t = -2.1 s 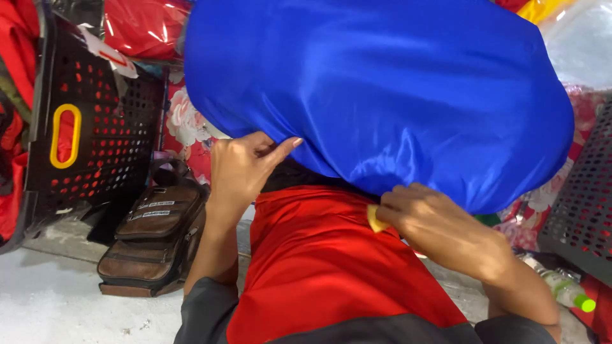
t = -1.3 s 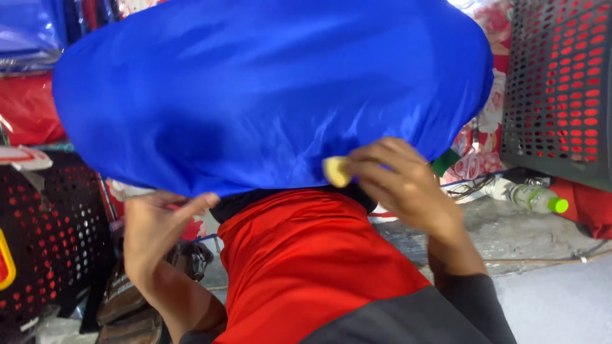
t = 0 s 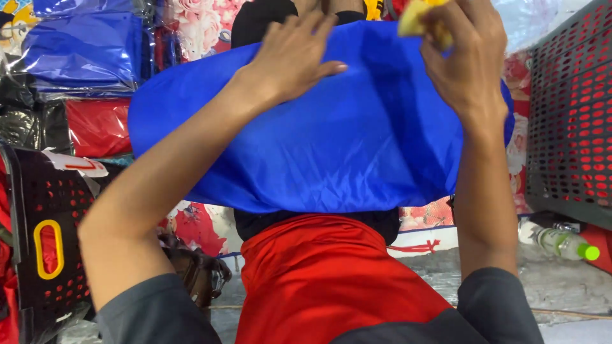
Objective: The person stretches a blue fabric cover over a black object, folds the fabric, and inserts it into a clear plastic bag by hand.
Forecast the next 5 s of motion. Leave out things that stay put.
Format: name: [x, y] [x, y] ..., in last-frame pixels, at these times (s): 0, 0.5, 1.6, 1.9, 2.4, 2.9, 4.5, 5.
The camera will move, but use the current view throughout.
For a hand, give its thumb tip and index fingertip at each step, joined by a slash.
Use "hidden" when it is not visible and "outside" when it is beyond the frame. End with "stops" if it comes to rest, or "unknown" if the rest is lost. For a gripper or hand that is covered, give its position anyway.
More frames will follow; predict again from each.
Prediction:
blue fabric seat cover: [320, 129] [305, 127] [302, 127] [302, 125] [318, 128] [318, 128] [255, 186] [258, 179]
yellow sponge: [419, 19] hidden [413, 49] [477, 24] [506, 74] [518, 170] hidden hidden
left hand: [340, 62]/[329, 14] [354, 93]/[353, 88] [361, 125]/[359, 88] [363, 127]/[361, 89] [343, 137]/[349, 112] [112, 128]/[85, 112] [149, 149]/[124, 131] [150, 150]/[125, 132]
right hand: [428, 37]/[431, 18] outside [409, 57]/[404, 43] [455, 43]/[464, 32] [506, 73]/[502, 64] [532, 171]/[535, 167] unknown

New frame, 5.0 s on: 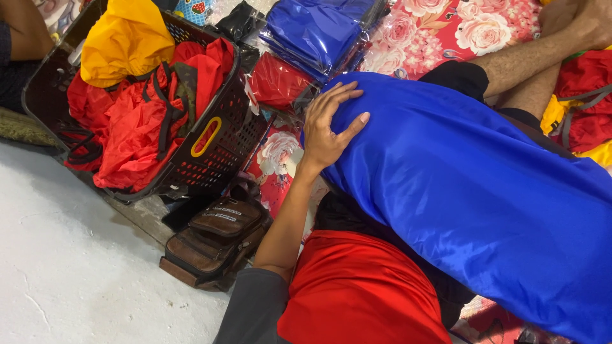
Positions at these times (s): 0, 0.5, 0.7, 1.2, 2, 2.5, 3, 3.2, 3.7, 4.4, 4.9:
blue fabric seat cover: [469, 191] [483, 179] [477, 169] [442, 166] [452, 175] [468, 161] [473, 165] [473, 164] [494, 159] [474, 159] [468, 172]
left hand: [370, 116]/[361, 93] [370, 112]/[366, 90] [365, 106]/[364, 82] [385, 102]/[381, 82] [299, 106]/[306, 118] [261, 64]/[270, 65] [280, 52]/[274, 28] [379, 103]/[369, 29] [402, 107]/[417, 74] [497, 187]/[540, 177] [480, 233]/[504, 222]

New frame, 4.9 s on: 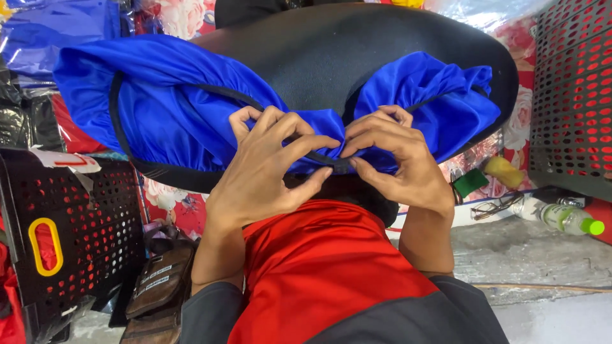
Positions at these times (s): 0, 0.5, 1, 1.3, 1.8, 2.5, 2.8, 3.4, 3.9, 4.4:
blue fabric seat cover: [277, 119] [275, 123] [278, 122] [285, 123] [283, 123] [286, 121] [290, 117] [295, 126] [281, 134] [281, 137]
left hand: [326, 168]/[332, 146] [329, 155]/[337, 147] [335, 151]/[318, 159] [320, 137]/[304, 168] [317, 151]/[327, 155] [345, 169]/[348, 151] [333, 148]/[352, 146] [287, 142]/[302, 150] [245, 140]/[258, 136] [247, 167]/[256, 173]
right hand: [353, 167]/[347, 158] [344, 163]/[347, 152] [347, 158]/[342, 159] [351, 150]/[342, 156] [351, 151]/[350, 149] [352, 142]/[357, 155] [356, 144]/[363, 155] [406, 105]/[392, 106] [449, 114]/[443, 127] [468, 135]/[468, 135]

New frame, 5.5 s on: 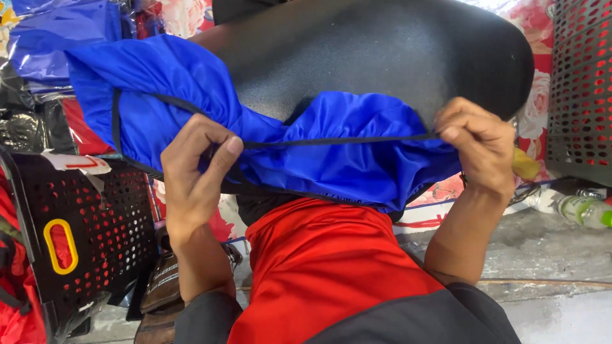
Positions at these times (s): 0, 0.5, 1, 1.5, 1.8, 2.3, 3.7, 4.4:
blue fabric seat cover: [268, 143] [273, 141] [269, 138] [261, 130] [257, 129] [261, 131] [259, 129] [265, 136]
left hand: [237, 143]/[236, 148] [204, 120]/[210, 138] [212, 118]/[217, 133] [324, 142]/[326, 106] [321, 129]/[329, 126] [246, 100]/[257, 115] [202, 106]/[207, 116] [234, 117]/[242, 132]
right hand: [441, 132]/[441, 135] [482, 94]/[484, 107] [464, 92]/[456, 98] [358, 121]/[346, 119] [369, 120]/[381, 138] [391, 120]/[394, 124] [412, 111]/[417, 119] [463, 105]/[450, 127]

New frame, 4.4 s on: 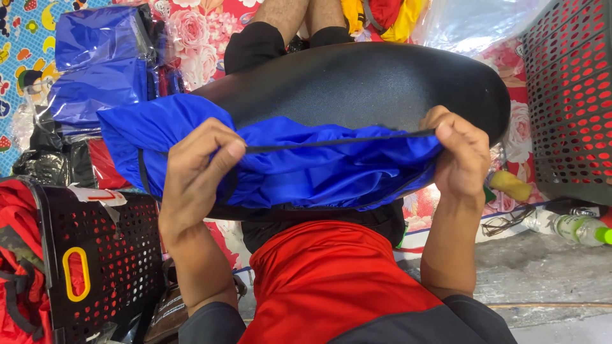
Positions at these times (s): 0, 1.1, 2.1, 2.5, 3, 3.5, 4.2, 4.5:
blue fabric seat cover: [268, 158] [271, 151] [259, 140] [303, 115] [318, 137] [316, 141] [326, 148] [309, 148]
left hand: [241, 141]/[248, 154] [201, 137]/[204, 149] [263, 119]/[262, 127] [197, 115]/[192, 125] [209, 142]/[222, 150] [247, 167]/[242, 158] [223, 150]/[226, 149] [227, 154]/[220, 147]
right hand: [442, 126]/[434, 146] [418, 125]/[423, 128] [370, 141]/[380, 148] [433, 101]/[435, 101] [429, 111]/[424, 117] [404, 154]/[405, 144] [442, 119]/[438, 134] [400, 153]/[398, 142]

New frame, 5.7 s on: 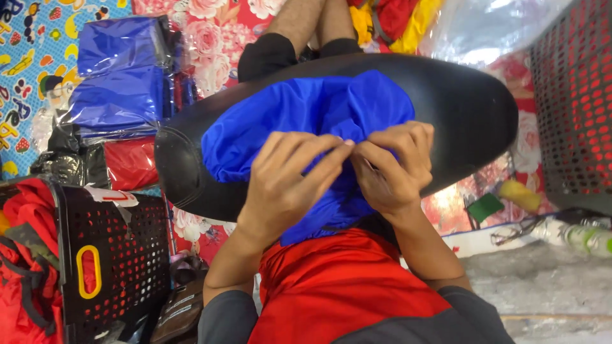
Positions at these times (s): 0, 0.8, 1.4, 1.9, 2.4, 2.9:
blue fabric seat cover: [311, 139] [327, 119] [329, 116] [339, 121] [339, 121] [341, 131]
left hand: [339, 161]/[350, 140] [237, 93]/[237, 97] [197, 167]/[186, 174] [201, 183]/[194, 185] [239, 168]/[234, 162] [205, 165]/[209, 176]
right hand: [353, 139]/[356, 148] [389, 157]/[399, 159] [442, 117]/[443, 120] [465, 144]/[467, 150] [407, 155]/[416, 145] [482, 146]/[482, 163]

